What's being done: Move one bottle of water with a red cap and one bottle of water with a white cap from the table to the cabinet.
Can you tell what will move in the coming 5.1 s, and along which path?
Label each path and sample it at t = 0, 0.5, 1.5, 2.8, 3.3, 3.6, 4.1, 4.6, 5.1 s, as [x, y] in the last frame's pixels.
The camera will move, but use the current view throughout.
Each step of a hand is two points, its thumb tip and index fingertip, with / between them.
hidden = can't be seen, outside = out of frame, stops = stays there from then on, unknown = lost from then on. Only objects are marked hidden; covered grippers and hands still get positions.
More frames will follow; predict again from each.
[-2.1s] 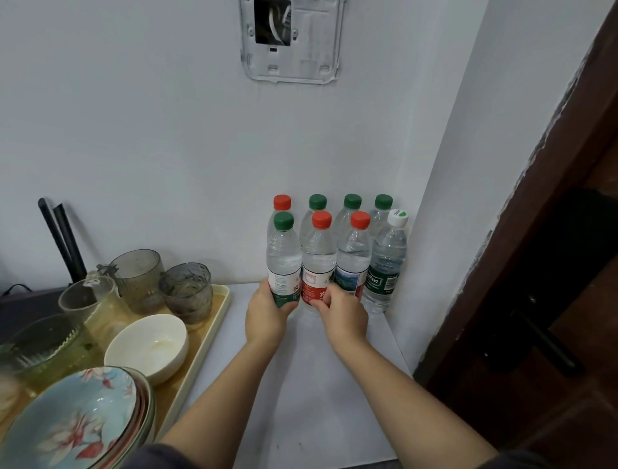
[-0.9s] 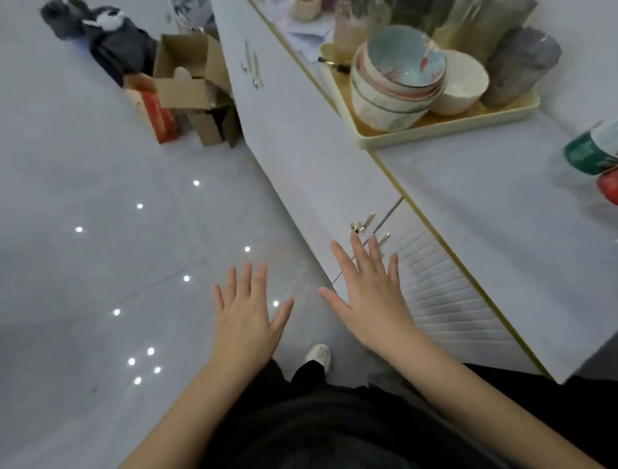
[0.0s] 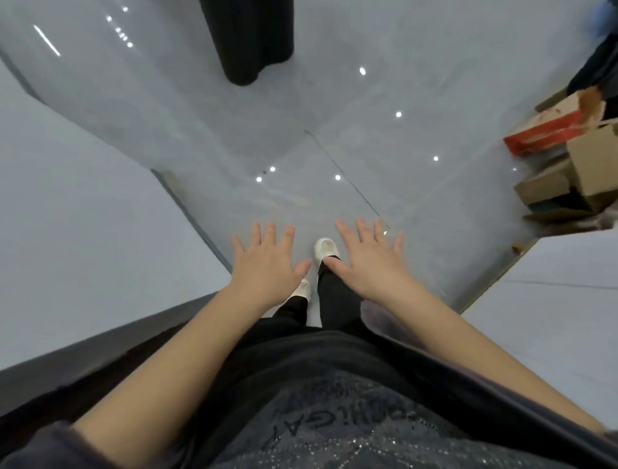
left hand: [308, 255]/[288, 219] [301, 197]/[266, 181] [171, 41]/[149, 39] outside outside outside outside outside outside
right hand: [326, 253]/[339, 216] [310, 177]/[303, 146] [181, 33]/[190, 10] outside outside outside outside outside outside

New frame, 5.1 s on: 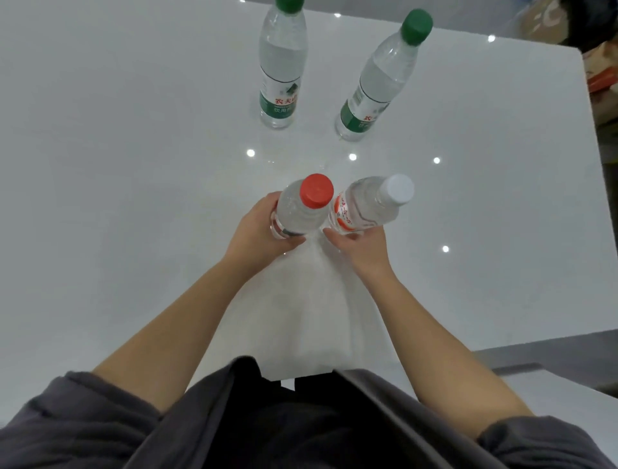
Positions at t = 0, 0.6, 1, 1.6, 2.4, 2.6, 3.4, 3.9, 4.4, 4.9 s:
red-capped water bottle with landscape label: [299, 209] [321, 258] [427, 361] outside hidden hidden hidden hidden outside outside
white-capped water bottle with red and white label: [365, 205] [381, 280] [490, 419] outside hidden hidden hidden hidden outside outside
left hand: [305, 236]/[292, 198] [333, 302]/[330, 270] [448, 431]/[456, 395] outside unknown
right hand: [324, 231]/[338, 213] [348, 303]/[364, 280] [459, 437]/[478, 421] outside unknown

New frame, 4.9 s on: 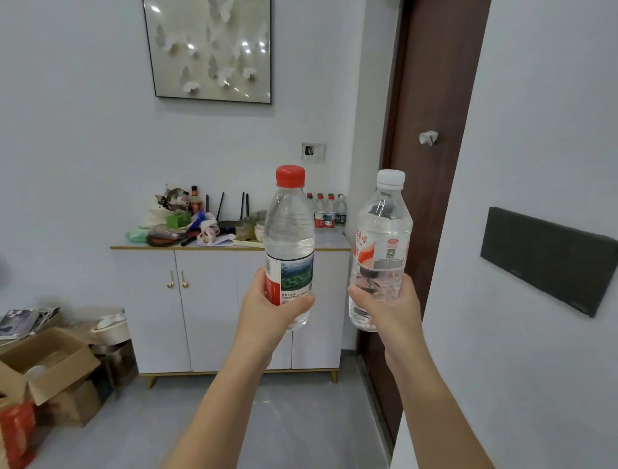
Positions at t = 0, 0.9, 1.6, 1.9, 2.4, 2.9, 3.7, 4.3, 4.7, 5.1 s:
red-capped water bottle with landscape label: [289, 247] [308, 212] [318, 199] [319, 198] [324, 211] [329, 216] stops
white-capped water bottle with red and white label: [380, 250] [353, 218] [357, 209] [352, 205] [347, 222] [345, 226] stops
left hand: [314, 298]/[294, 269] [319, 238]/[307, 223] [327, 219]/[319, 207] [326, 215]/[320, 206] [329, 227]/[324, 221] [333, 231]/[328, 225] [333, 234]/[328, 228] [334, 232]/[329, 227] [334, 232]/[328, 228] [332, 235]/[320, 228]
right hand: [349, 287]/[375, 265] [331, 231]/[346, 219] [339, 219]/[350, 211] [336, 213]/[346, 204] [334, 227]/[343, 219] [335, 231]/[344, 224] [337, 231]/[342, 224] [337, 231]/[342, 224] [337, 230]/[342, 225] [341, 233]/[348, 227]

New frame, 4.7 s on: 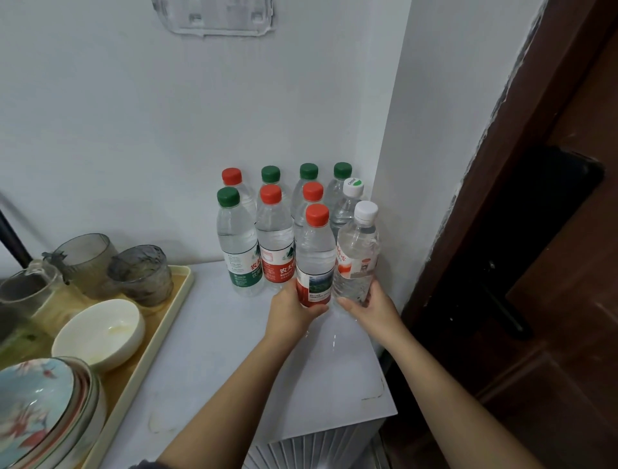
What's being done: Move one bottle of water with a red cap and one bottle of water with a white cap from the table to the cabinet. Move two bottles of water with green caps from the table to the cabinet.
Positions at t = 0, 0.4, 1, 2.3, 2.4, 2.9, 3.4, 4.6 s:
white-capped water bottle with red and white label: [356, 255] [359, 270] stops
left hand: [327, 308]/[308, 282] [322, 344]/[278, 307] outside unknown
right hand: [337, 300]/[351, 272] [355, 338]/[374, 294] outside unknown

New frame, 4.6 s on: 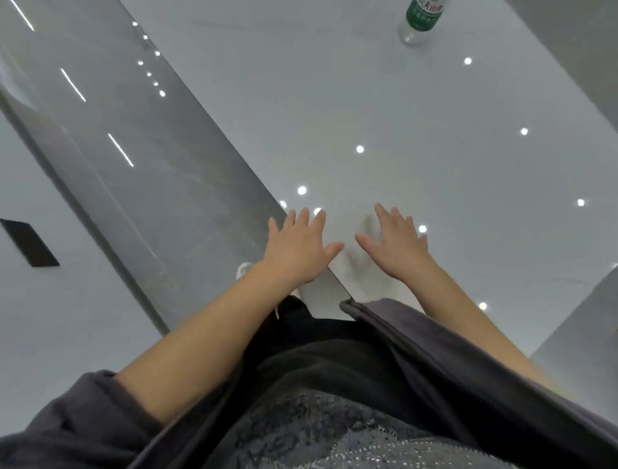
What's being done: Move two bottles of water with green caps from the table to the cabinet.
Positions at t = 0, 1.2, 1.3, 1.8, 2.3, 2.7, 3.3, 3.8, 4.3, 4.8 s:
green-capped water bottle: hidden outside outside outside [332, 17] [336, 182] outside hidden hidden hidden
green-capped water bottle: [423, 18] outside outside outside [355, 18] [341, 238] outside hidden hidden hidden
left hand: [341, 238]/[321, 205] outside outside [327, 27]/[337, 4] [313, 58]/[323, 44] [301, 209]/[329, 194] outside unknown
right hand: [358, 232]/[379, 202] outside/[440, 7] outside/[439, 9] [348, 55]/[364, 60] [324, 76]/[345, 91] [309, 241]/[329, 254] outside unknown

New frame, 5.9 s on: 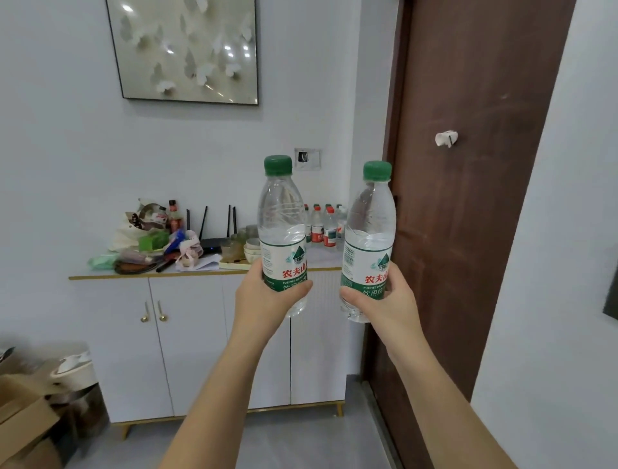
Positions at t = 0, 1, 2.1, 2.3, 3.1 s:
green-capped water bottle: [283, 235] [301, 213] [305, 238] [305, 237] [306, 230]
green-capped water bottle: [368, 242] [336, 211] [323, 237] [323, 237] [319, 231]
left hand: [311, 283]/[290, 258] [314, 233]/[304, 223] [310, 250]/[304, 244] [311, 249]/[305, 243] [312, 244]/[306, 236]
right hand: [340, 292]/[360, 258] [323, 233]/[334, 220] [314, 249]/[322, 241] [315, 250]/[323, 239] [317, 248]/[323, 245]

